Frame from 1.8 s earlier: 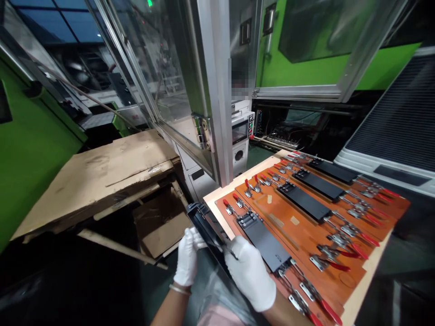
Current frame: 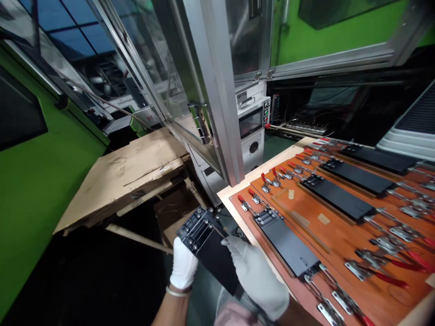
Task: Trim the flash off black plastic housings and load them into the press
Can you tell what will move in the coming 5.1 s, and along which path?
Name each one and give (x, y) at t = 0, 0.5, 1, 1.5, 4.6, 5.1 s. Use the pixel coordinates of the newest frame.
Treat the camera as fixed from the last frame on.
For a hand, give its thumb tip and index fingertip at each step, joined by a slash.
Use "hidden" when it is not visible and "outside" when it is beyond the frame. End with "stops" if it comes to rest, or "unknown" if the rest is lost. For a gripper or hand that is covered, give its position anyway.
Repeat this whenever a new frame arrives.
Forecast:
black plastic housing: (212, 252) (218, 244) (218, 241) (221, 246) hidden hidden
thin metal trimming knife: (223, 237) (217, 255) (217, 254) (235, 238) hidden (217, 242)
left hand: (203, 229)/(205, 223) (214, 233)/(213, 227) (214, 230)/(214, 221) (215, 229)/(216, 219) unknown
right hand: (229, 248)/(218, 249) (229, 256)/(222, 254) (228, 257)/(223, 258) (239, 255)/(229, 253) (219, 262)/(212, 270) (218, 257)/(208, 264)

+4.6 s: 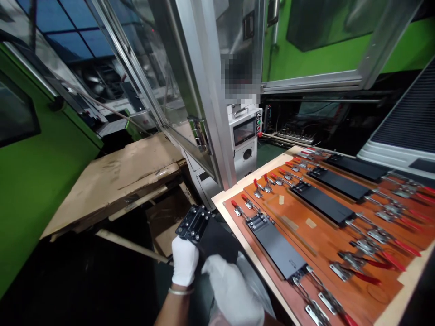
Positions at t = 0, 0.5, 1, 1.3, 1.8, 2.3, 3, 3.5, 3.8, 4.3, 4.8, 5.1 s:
black plastic housing: hidden hidden (211, 232) (217, 234) (209, 259) (211, 274) (215, 291) (211, 257) (209, 250) (206, 256) (210, 258) (212, 258)
thin metal trimming knife: hidden (210, 247) (213, 252) (227, 264) (227, 275) (230, 281) (240, 286) (234, 258) (228, 258) (236, 253) (237, 260) (233, 261)
right hand: (212, 266)/(205, 275) (211, 261)/(201, 269) (221, 251)/(217, 242) (230, 249)/(224, 249) (224, 266)/(221, 276) (227, 274)/(227, 286) (231, 280)/(235, 300) (247, 266)/(235, 272) (244, 267)/(233, 271) (244, 254)/(240, 260) (250, 264)/(252, 278) (246, 267)/(251, 284)

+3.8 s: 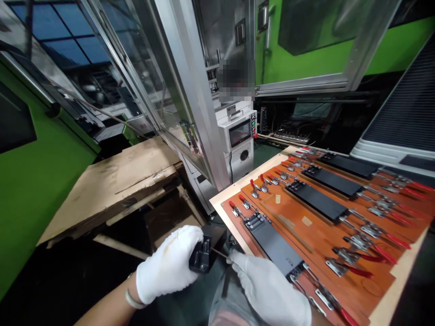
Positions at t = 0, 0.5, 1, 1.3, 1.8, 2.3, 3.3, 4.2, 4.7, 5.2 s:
black plastic housing: (206, 249) (203, 255) (207, 257) (209, 257) (207, 262) (211, 273) (214, 271) (222, 263) (221, 263) (221, 269)
thin metal trimming knife: (224, 256) (232, 252) (234, 259) (229, 259) (231, 254) (236, 248) (236, 251) (231, 276) (227, 279) (232, 298)
left hand: (191, 259)/(200, 254) (191, 259)/(196, 257) (191, 267)/(199, 258) (193, 266)/(200, 258) (195, 270)/(198, 262) (195, 279)/(200, 267) (195, 278)/(203, 269) (207, 272)/(211, 277) (204, 272)/(208, 277) (202, 276)/(208, 283)
right hand: (239, 265)/(229, 268) (240, 252)/(236, 258) (246, 262)/(248, 275) (242, 264)/(247, 281) (242, 256)/(244, 270) (245, 253)/(243, 260) (246, 254)/(244, 267) (247, 276)/(252, 297) (246, 280)/(246, 301) (241, 290)/(242, 310)

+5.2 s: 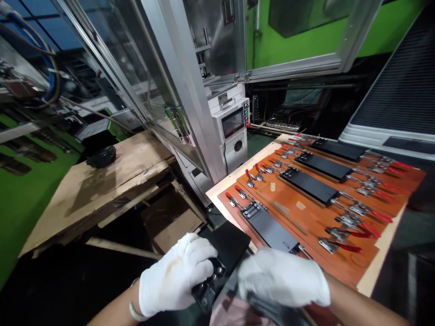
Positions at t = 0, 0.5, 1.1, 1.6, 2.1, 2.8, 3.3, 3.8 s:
black plastic housing: (222, 261) (247, 294) (215, 273) (205, 261) (202, 251) (199, 239) (198, 249) (189, 223)
thin metal trimming knife: (235, 288) (229, 242) (215, 233) (206, 226) (201, 223) (188, 238) (215, 232) (216, 224)
left hand: (203, 270)/(209, 276) (212, 290)/(200, 298) (208, 263)/(214, 255) (194, 238)/(200, 240) (192, 236)/(195, 241) (192, 234)/(196, 237) (191, 228)/(198, 234) (199, 249)/(203, 244)
right hand: (243, 279)/(245, 298) (236, 272)/(233, 259) unknown

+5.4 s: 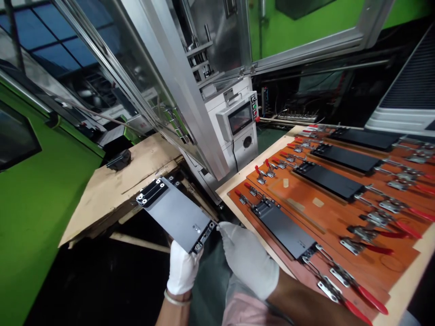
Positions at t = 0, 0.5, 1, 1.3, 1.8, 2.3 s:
black plastic housing: (177, 215) (174, 210) (185, 214) (200, 222) (205, 224) (207, 222)
thin metal trimming knife: (216, 225) (202, 243) (213, 237) (219, 239) (224, 248) (225, 244)
left hand: (201, 239)/(201, 229) (200, 231)/(201, 227) (196, 238)/(185, 251) (199, 240)/(188, 254) (205, 244)/(195, 251) (206, 244)/(198, 253)
right hand: (225, 229)/(216, 228) (217, 252)/(211, 255) (230, 237)/(216, 235) (238, 236)/(223, 241) (241, 239)/(231, 249) (247, 242)/(234, 250)

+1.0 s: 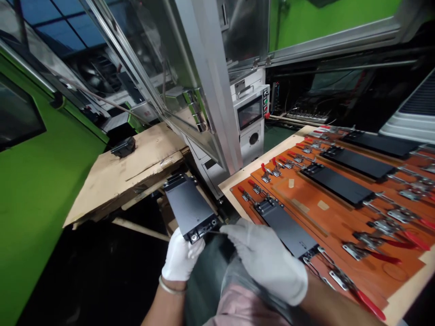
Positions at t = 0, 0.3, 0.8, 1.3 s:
black plastic housing: (190, 207) (204, 216) (209, 218) (211, 217)
thin metal trimming knife: (217, 232) (224, 235) (228, 244) (229, 240)
left hand: (199, 231)/(188, 244) (202, 233)/(191, 246) (208, 238)/(198, 244) (209, 239)/(200, 247)
right hand: (236, 234)/(221, 230) (244, 233)/(227, 237) (246, 236)/(235, 245) (252, 240)/(238, 247)

